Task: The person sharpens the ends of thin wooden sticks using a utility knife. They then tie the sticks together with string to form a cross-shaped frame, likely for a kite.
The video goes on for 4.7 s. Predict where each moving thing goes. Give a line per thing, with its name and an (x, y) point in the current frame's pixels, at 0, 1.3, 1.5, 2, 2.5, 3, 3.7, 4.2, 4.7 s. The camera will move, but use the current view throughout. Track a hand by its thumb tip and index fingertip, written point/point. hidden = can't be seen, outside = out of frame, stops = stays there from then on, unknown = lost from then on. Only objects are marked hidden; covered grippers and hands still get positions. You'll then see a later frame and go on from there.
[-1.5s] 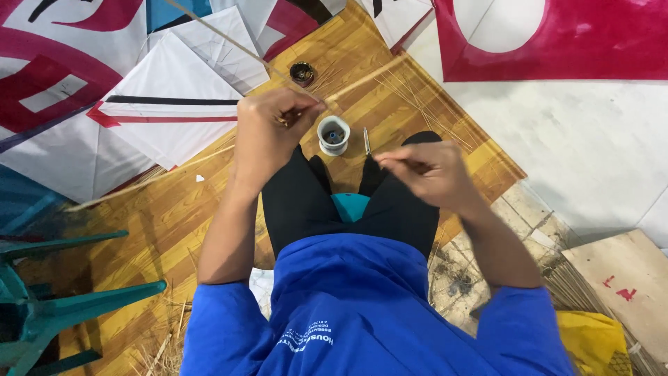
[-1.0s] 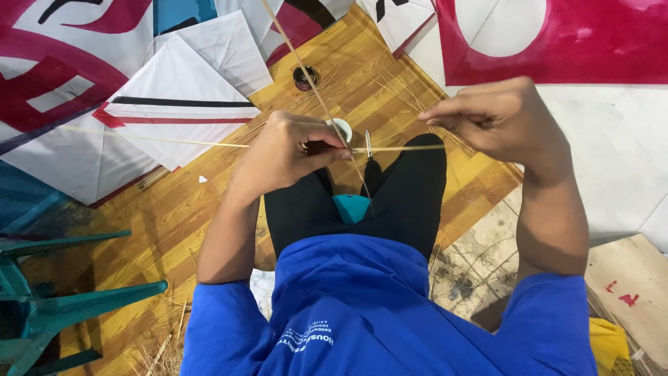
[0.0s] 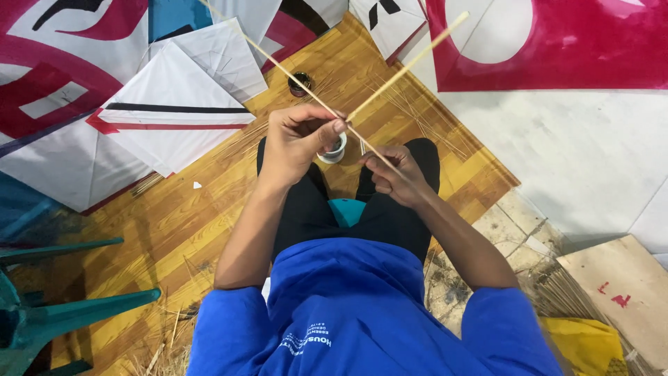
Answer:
crossed thin wooden sticks (kite frame): (345, 122) (313, 96) (313, 94) (315, 93) (320, 97) (323, 101) (303, 91) (326, 144) (352, 147)
thin dark string: (361, 155) hidden hidden hidden hidden hidden (368, 141) (418, 42) (349, 82)
left hand: (343, 124)/(341, 116) (317, 102)/(312, 97) (311, 98)/(303, 91) (311, 101)/(306, 86) (317, 104)/(310, 90) (318, 108)/(312, 94) (301, 98)/(297, 90) (320, 144)/(324, 136) (347, 153)/(351, 137)
right hand: (364, 163)/(360, 164) (382, 120)/(375, 112) (392, 125)/(384, 116) (400, 130)/(390, 117) (405, 127)/(393, 114) (411, 129)/(402, 121) (382, 151)/(375, 146) (427, 43)/(424, 39) (352, 81)/(348, 76)

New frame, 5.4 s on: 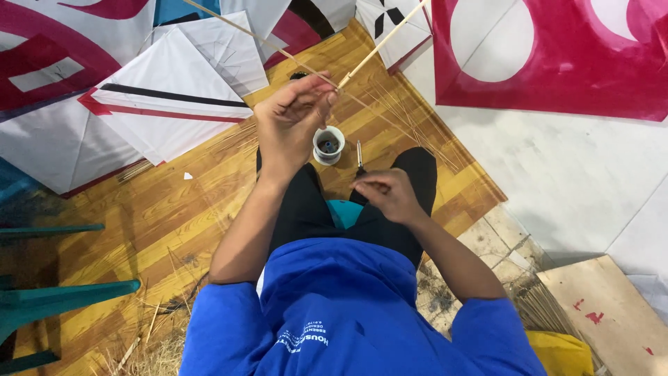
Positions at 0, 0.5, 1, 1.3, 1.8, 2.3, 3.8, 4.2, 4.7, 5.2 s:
crossed thin wooden sticks (kite frame): (337, 89) (339, 129) (367, 156) (352, 116) (317, 95) (337, 135) (317, 109) (343, 146) (361, 164) (336, 116)
thin dark string: (352, 180) (436, 107) (379, 80) (360, 113) (348, 182) (423, 91) (400, 166) (442, 83) (391, 66) (347, 116)
left hand: (337, 98)/(330, 78) (333, 132)/(339, 120) (360, 158)/(367, 144) (349, 126)/(348, 106) (318, 100)/(308, 84) (332, 140)/(336, 130) (318, 113)/(316, 102) (334, 148)/(340, 140) (354, 165)/(362, 155) (333, 126)/(328, 98)
right hand: (357, 186)/(353, 186) (449, 113)/(446, 110) (388, 76)/(382, 76) (355, 112)/(349, 114) (357, 183)/(354, 185) (430, 105)/(428, 95) (415, 174)/(404, 168) (453, 82)/(451, 77) (392, 67)/(392, 62) (348, 117)/(343, 116)

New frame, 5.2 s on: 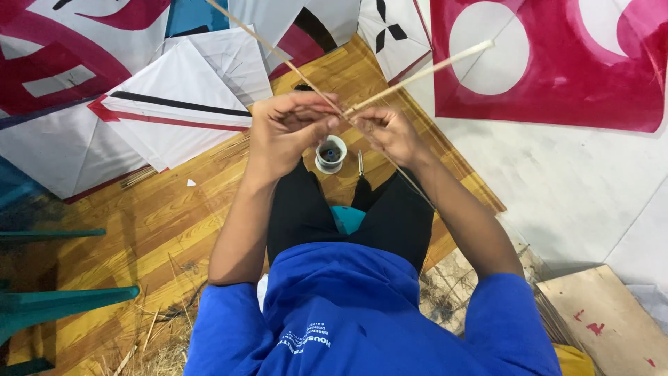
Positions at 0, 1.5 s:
crossed thin wooden sticks (kite frame): (344, 115) (291, 68)
thin dark string: (352, 119) (411, 115)
left hand: (341, 124)/(337, 98) (287, 76)/(274, 53)
right hand: (353, 120)/(348, 119) (414, 117)/(409, 119)

